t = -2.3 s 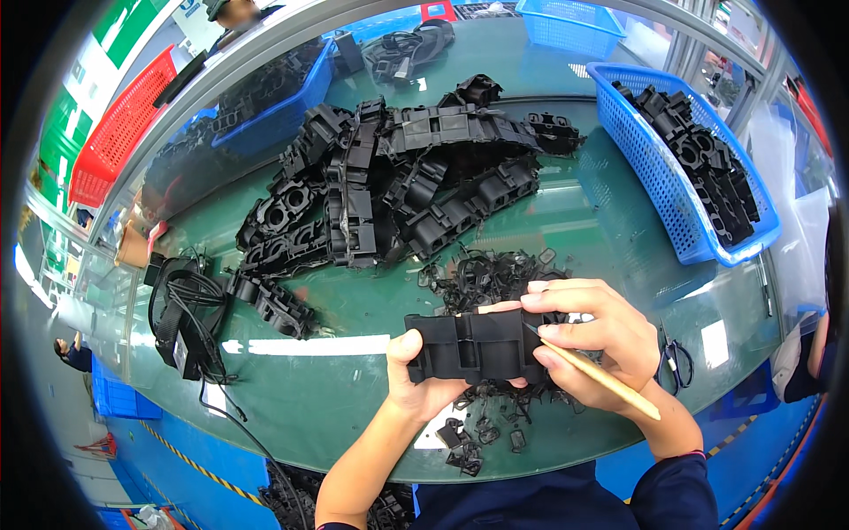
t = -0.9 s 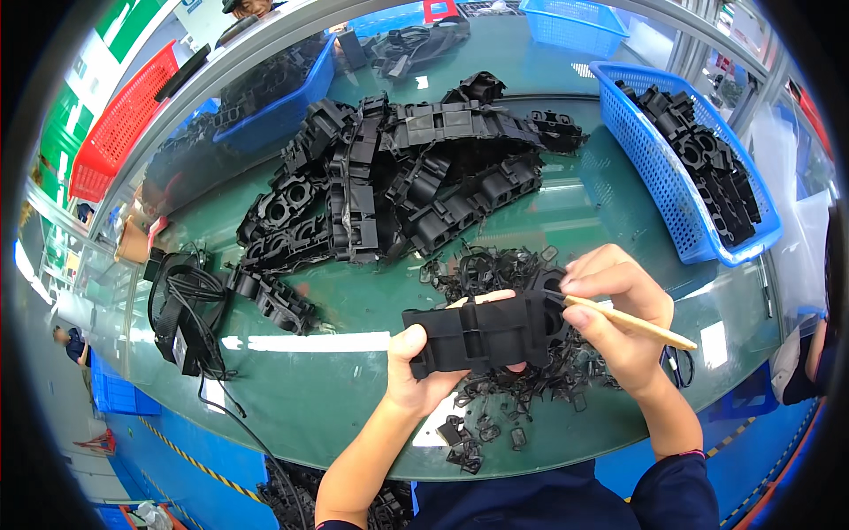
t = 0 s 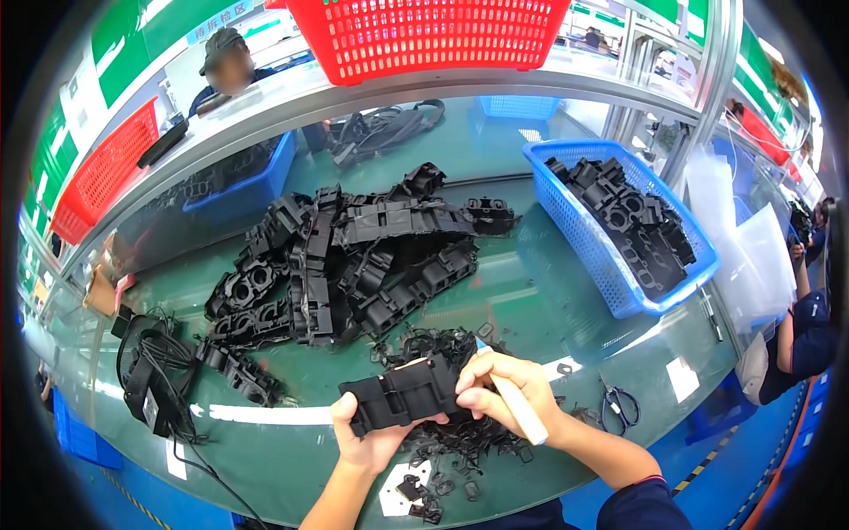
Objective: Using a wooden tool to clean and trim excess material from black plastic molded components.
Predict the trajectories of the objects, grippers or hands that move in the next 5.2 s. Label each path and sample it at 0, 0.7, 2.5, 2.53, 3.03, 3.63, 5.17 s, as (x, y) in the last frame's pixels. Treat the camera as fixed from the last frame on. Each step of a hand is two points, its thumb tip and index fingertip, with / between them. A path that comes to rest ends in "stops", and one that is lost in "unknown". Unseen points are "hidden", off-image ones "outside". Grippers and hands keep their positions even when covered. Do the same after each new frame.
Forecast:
wooden trimming tool with blue tip: (511, 392) (513, 385) (502, 428) (501, 431) (504, 418) (495, 442) (509, 419)
left hand: (343, 394)/(420, 366) (334, 390)/(421, 354) (386, 399)/(414, 359) (386, 401)/(413, 360) (424, 420)/(396, 350) (441, 419)/(405, 354) (418, 411)/(406, 364)
right hand: (462, 392)/(460, 388) (470, 380)/(463, 364) (450, 422)/(453, 407) (448, 425)/(451, 410) (450, 424)/(450, 410) (448, 423)/(452, 416) (452, 413)/(457, 404)

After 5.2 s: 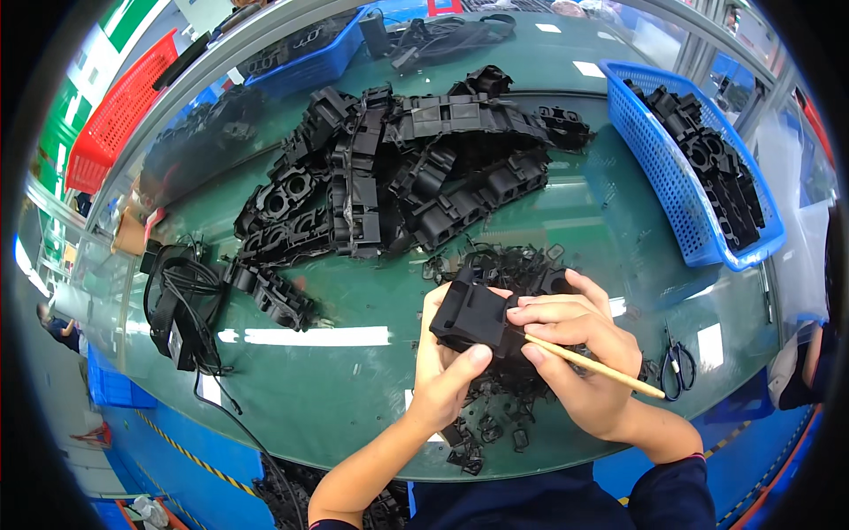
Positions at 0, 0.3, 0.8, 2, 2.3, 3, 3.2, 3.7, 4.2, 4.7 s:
black plastic molded part with two round holes: (478, 322) (473, 322) (477, 326) (474, 336) (476, 331) (473, 336) stops
wooden trimming tool with blue tip: (592, 364) (581, 377) (562, 400) (577, 381) (573, 382) (581, 322) (605, 321) (576, 360) (579, 347) (585, 334)
left hand: (485, 344)/(469, 283) (479, 351)/(461, 286) (494, 362)/(462, 289) (489, 372)/(458, 299) (485, 356)/(461, 298) (468, 323)/(471, 310) (467, 327)/(465, 305) (505, 356)/(460, 304) (469, 325)/(481, 314) (471, 332)/(464, 302)
right hand: (524, 350)/(534, 338) (518, 358)/(529, 348) (515, 351)/(527, 350) (512, 362)/(526, 353) (513, 353)/(523, 345) (521, 346)/(524, 336) (550, 318)/(546, 299) (515, 352)/(516, 341) (523, 358)/(519, 355) (536, 322)/(538, 319)

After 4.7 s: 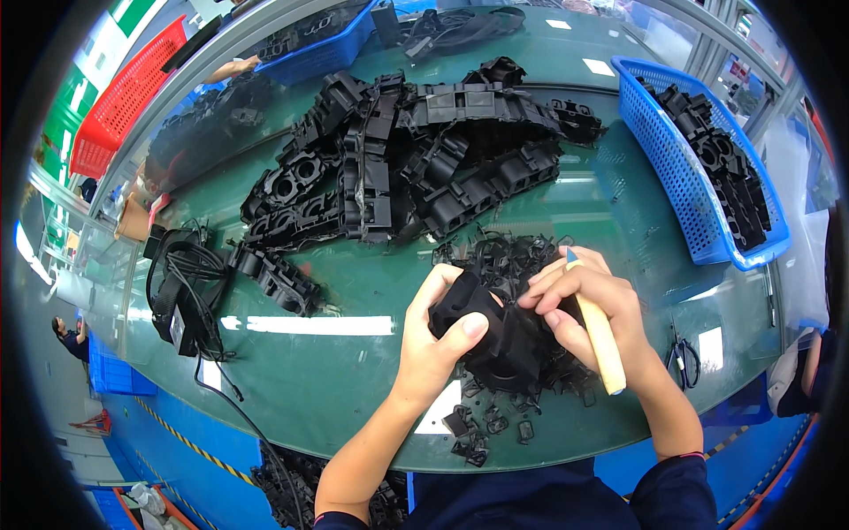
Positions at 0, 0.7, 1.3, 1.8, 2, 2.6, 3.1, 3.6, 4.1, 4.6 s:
black plastic molded part with two round holes: (480, 325) (487, 337) (491, 342) (491, 343) (490, 345) (470, 330) (470, 337) (475, 332) (471, 332) (464, 332)
wooden trimming tool with blue tip: (596, 325) (615, 339) (588, 373) (574, 377) (569, 380) (606, 314) (571, 373) (559, 385) (546, 392) (603, 312)
left hand: (484, 319)/(475, 289) (512, 368)/(504, 292) (521, 373)/(513, 301) (521, 366)/(510, 307) (522, 359)/(510, 310) (447, 287)/(495, 275) (486, 321)/(486, 277) (505, 327)/(487, 280) (493, 308)/(483, 289) (453, 296)/(484, 272)
right hand: (548, 311)/(550, 308) (558, 316)/(559, 279) (535, 340)/(545, 326) (534, 335)/(542, 328) (530, 333)/(548, 332) (544, 320)/(552, 308) (515, 359)/(519, 346) (520, 351)/(522, 343) (511, 353)/(518, 349) (552, 301)/(545, 292)

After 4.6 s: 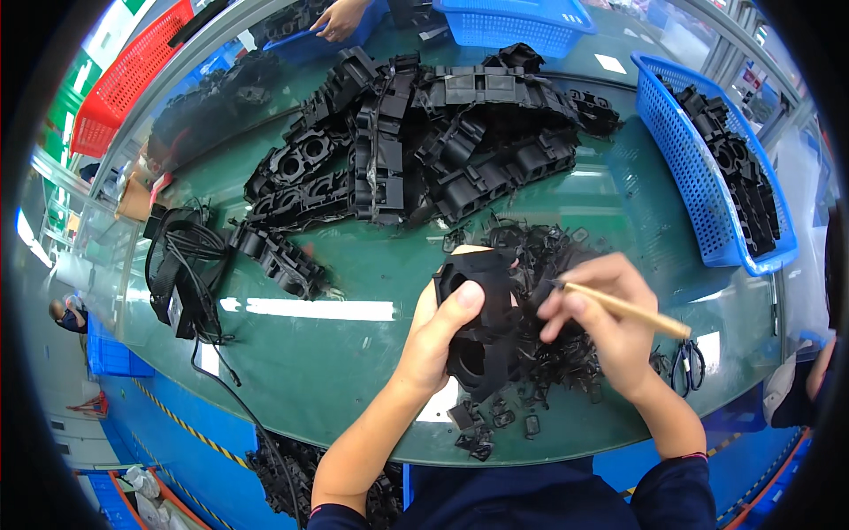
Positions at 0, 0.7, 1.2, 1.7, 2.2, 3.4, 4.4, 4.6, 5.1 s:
black plastic molded part with two round holes: (478, 322) (490, 324) (478, 317) (461, 302) (456, 303) (466, 289) (467, 296) (463, 291) (472, 289)
wooden trimming tool with blue tip: (622, 307) (576, 350) (625, 341) (579, 344) (579, 352) (605, 348) (564, 380) (560, 380) (627, 288)
left hand: (471, 283)/(499, 260) (525, 372)/(496, 268) (432, 282)/(488, 249) (392, 258)/(463, 238) (389, 294)/(436, 234) (479, 297)/(455, 230) (497, 300)/(457, 231) (485, 294)/(460, 244) (477, 283)/(467, 244)
right hand: (571, 293)/(563, 284) (527, 341)/(535, 332) (570, 309)/(568, 310) (515, 356)/(544, 322) (527, 333)/(541, 329) (552, 323)/(571, 300) (536, 329)/(542, 320) (533, 331)/(540, 323) (574, 281)/(581, 278)

